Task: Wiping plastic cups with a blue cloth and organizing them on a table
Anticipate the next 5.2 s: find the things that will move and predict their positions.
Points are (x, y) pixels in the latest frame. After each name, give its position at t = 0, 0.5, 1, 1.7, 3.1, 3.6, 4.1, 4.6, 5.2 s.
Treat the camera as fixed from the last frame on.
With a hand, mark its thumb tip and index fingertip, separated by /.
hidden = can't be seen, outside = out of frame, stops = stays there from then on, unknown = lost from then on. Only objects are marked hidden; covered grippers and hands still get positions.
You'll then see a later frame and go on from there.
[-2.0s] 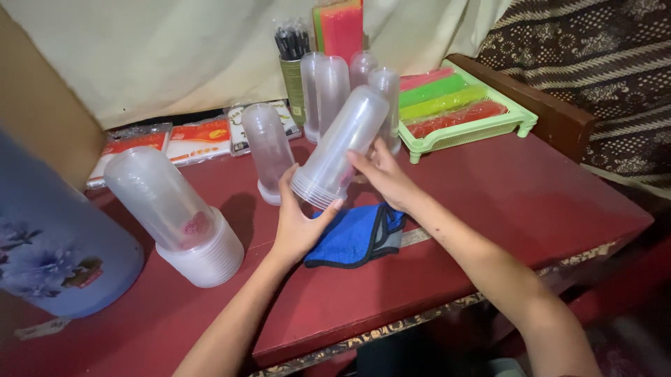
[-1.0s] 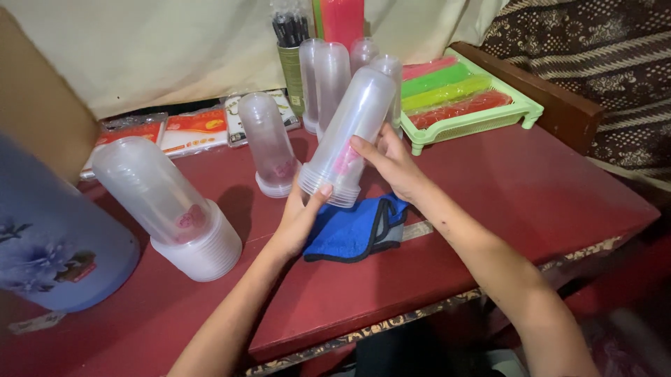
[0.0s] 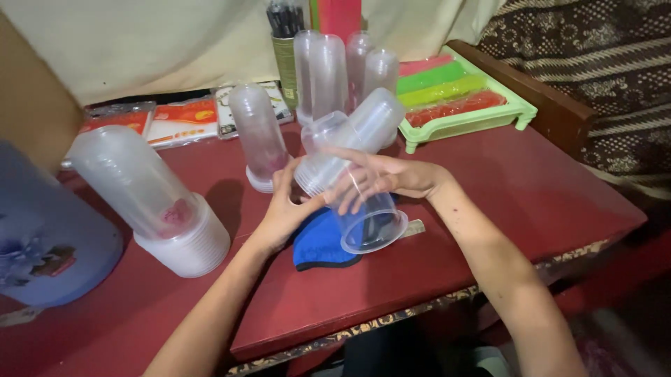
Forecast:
blue cloth with black trim: (330, 239) (330, 239) (330, 239) (330, 239) (330, 160) (334, 181) (321, 210) (328, 181) (335, 162)
short stack of clear plastic cups: (351, 141) (343, 127) (354, 109) stops
clear plastic cup with pink sticker: (351, 186) (330, 181) (349, 159) (346, 167) (308, 195) (306, 196) (298, 189) (305, 196) (311, 201)
left hand: (333, 197)/(306, 157) (335, 204)/(321, 183) (334, 196)/(315, 167) (341, 210)/(326, 153) (277, 157)/(326, 167) (279, 162)/(313, 173) (264, 161)/(310, 167) (271, 165)/(306, 174) (290, 160)/(323, 190)
right hand: (379, 188)/(323, 150) (350, 188)/(319, 139) (361, 161)/(344, 124) (365, 164)/(337, 160) (353, 179)/(331, 149) (344, 182)/(321, 167) (336, 213)/(308, 201) (345, 191)/(316, 169) (352, 179)/(332, 146)

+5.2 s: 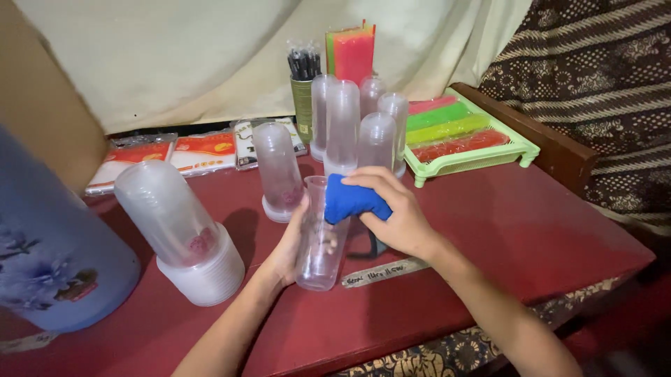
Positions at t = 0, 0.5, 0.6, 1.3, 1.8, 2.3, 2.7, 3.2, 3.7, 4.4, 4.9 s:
blue cloth with black trim: (351, 201) (337, 252) (340, 230) (337, 250) (337, 225) (350, 224) (339, 260) (345, 214) (337, 260) (352, 194) (332, 269)
clear plastic cup with pink sticker: (322, 235) (317, 228) (317, 234) (315, 231) (311, 233) (319, 233) (317, 228) (316, 235) (317, 227) (329, 229) (310, 224)
left hand: (304, 195)/(333, 224) (297, 199)/(331, 209) (298, 197)/(331, 210) (294, 191)/(326, 211) (278, 190)/(324, 197) (310, 191)/(340, 210) (298, 194)/(327, 217) (291, 194)/(320, 209) (302, 187)/(329, 201) (308, 194)/(334, 207) (279, 195)/(318, 211)
right hand: (363, 215)/(346, 184) (347, 257)/(319, 239) (347, 241)/(323, 217) (344, 257)/(317, 239) (349, 236)/(326, 211) (353, 228)/(332, 211) (354, 261)/(317, 250) (361, 224)/(331, 196) (347, 263)/(316, 248) (363, 209)/(345, 176) (343, 282)/(310, 261)

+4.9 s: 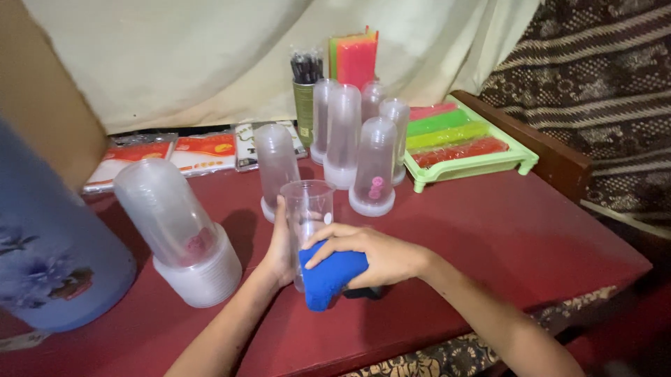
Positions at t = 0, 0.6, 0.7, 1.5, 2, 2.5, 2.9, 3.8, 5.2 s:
blue cloth with black trim: (331, 274) (331, 237) (338, 213) (316, 212) (318, 271) (344, 195) (317, 254) (327, 225) (316, 251)
clear plastic cup with pink sticker: (309, 228) (307, 236) (311, 239) (313, 242) (302, 220) (308, 230) (314, 218) (309, 234) (317, 221)
left hand: (279, 199)/(318, 215) (280, 199)/(314, 211) (288, 196)/(328, 211) (308, 210)/(337, 220) (279, 198)/(310, 205) (284, 201)/(323, 218) (294, 195)/(334, 209) (284, 191)/(325, 202) (304, 198)/(336, 211)
right hand: (342, 289)/(309, 267) (346, 250)/(315, 225) (348, 232)/(326, 197) (328, 218)/(300, 195) (324, 286)/(296, 266) (349, 206)/(338, 177) (321, 271)/(305, 238) (328, 238)/(322, 211) (321, 274)/(307, 241)

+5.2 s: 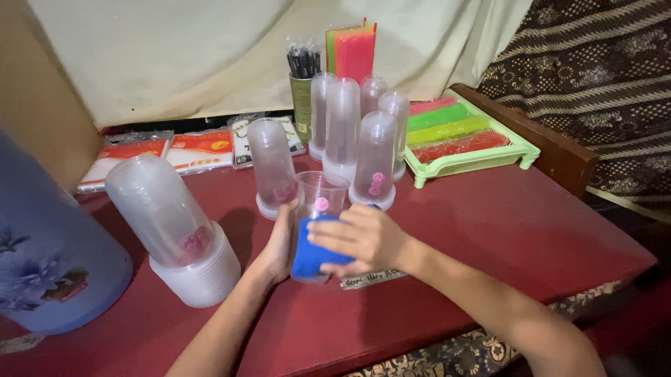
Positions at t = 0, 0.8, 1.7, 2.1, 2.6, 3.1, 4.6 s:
blue cloth with black trim: (318, 249) (325, 223) (323, 230) (317, 250) (315, 264) (316, 266) (363, 211)
clear plastic cup with pink sticker: (318, 218) (323, 229) (319, 223) (316, 215) (311, 211) (324, 207) (321, 265)
left hand: (304, 195)/(337, 208) (295, 195)/(331, 204) (296, 205)/(303, 198) (296, 201)/(323, 200) (288, 192)/(313, 196) (312, 198)/(317, 193) (322, 240)/(350, 223)
right hand: (323, 273)/(308, 239) (328, 239)/(321, 211) (326, 245)/(319, 218) (321, 269)/(308, 240) (315, 284)/(302, 256) (317, 286)/(304, 255) (358, 188)/(342, 184)

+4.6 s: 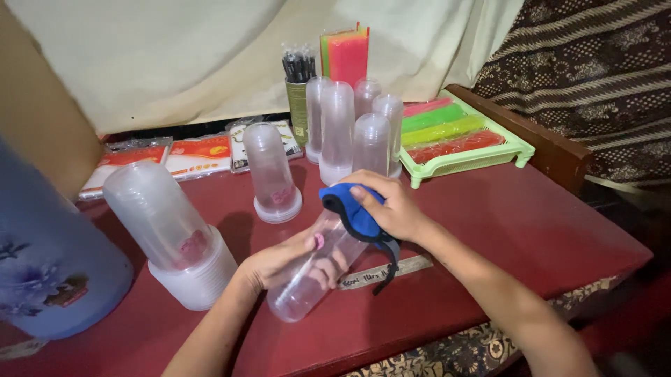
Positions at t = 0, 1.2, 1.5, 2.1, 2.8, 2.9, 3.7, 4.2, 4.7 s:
blue cloth with black trim: (356, 212) (349, 199) (340, 209) (318, 217) (308, 240) (311, 244) (325, 249) (321, 261) (355, 267)
clear plastic cup with pink sticker: (318, 266) (306, 207) (301, 203) (297, 202) (271, 202) stops
left hand: (317, 241)/(346, 224) (321, 235)/(308, 178) (320, 229)/(298, 174) (321, 218)/(274, 167) (250, 189)/(289, 185) (241, 183)/(289, 183) (223, 188)/(258, 181) (229, 187)/(268, 183) (239, 185)/(227, 189)
right hand: (351, 189)/(336, 185) (349, 190)/(352, 178) (337, 206)/(347, 195) (328, 239)/(315, 211) (329, 264)/(304, 244) (327, 263)/(303, 254) (324, 283)/(309, 267) (319, 282)/(304, 265) (328, 239)/(325, 222)

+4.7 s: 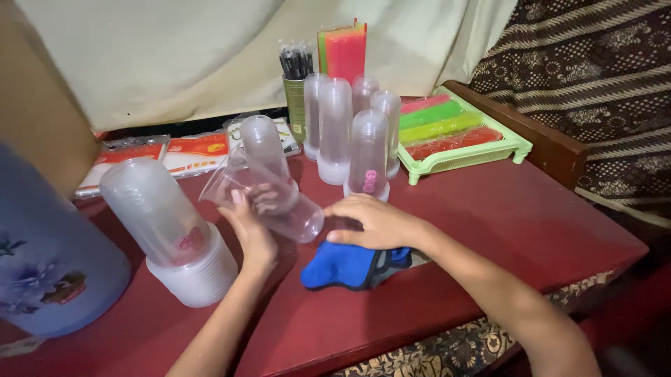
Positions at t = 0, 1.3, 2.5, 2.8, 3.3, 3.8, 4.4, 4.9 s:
short stack of clear plastic cups: (368, 155) (368, 155) (364, 160) (336, 168) (346, 174) (348, 176) stops
clear plastic cup with pink sticker: (264, 201) (253, 109) (264, 156) stops
clear plastic cup: hidden hidden (366, 154) (343, 159) (352, 165) (357, 164) (424, 115) (471, 107)
left hand: (236, 184)/(224, 189) (334, 222)/(326, 205) (339, 225)/(325, 203) (337, 217)/(281, 176) (346, 219)/(311, 189) (343, 212)/(326, 197) (298, 192)/(342, 199) (321, 208)/(314, 205)
right hand: (326, 238)/(323, 221) (222, 81)/(242, 50) (363, 152)/(386, 108) (362, 146)/(384, 114) (362, 154)/(365, 137) (368, 148)/(367, 135) (423, 102)/(409, 102) (519, 99)/(461, 80)

